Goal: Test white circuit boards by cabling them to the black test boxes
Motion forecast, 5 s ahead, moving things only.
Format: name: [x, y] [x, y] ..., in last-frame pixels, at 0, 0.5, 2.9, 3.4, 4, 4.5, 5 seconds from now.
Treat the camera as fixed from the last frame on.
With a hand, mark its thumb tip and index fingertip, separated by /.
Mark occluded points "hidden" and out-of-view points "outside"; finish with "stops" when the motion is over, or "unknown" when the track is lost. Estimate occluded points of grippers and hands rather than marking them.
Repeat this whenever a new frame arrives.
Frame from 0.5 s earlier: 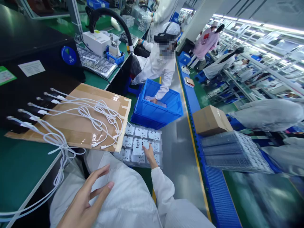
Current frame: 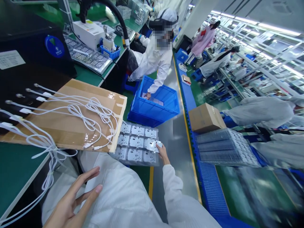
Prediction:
left hand: [98, 187]/[95, 168] [106, 186]/[102, 169] unknown
right hand: [155, 144]/[157, 143] [154, 143]/[157, 141] [106, 207]/[99, 212] unknown

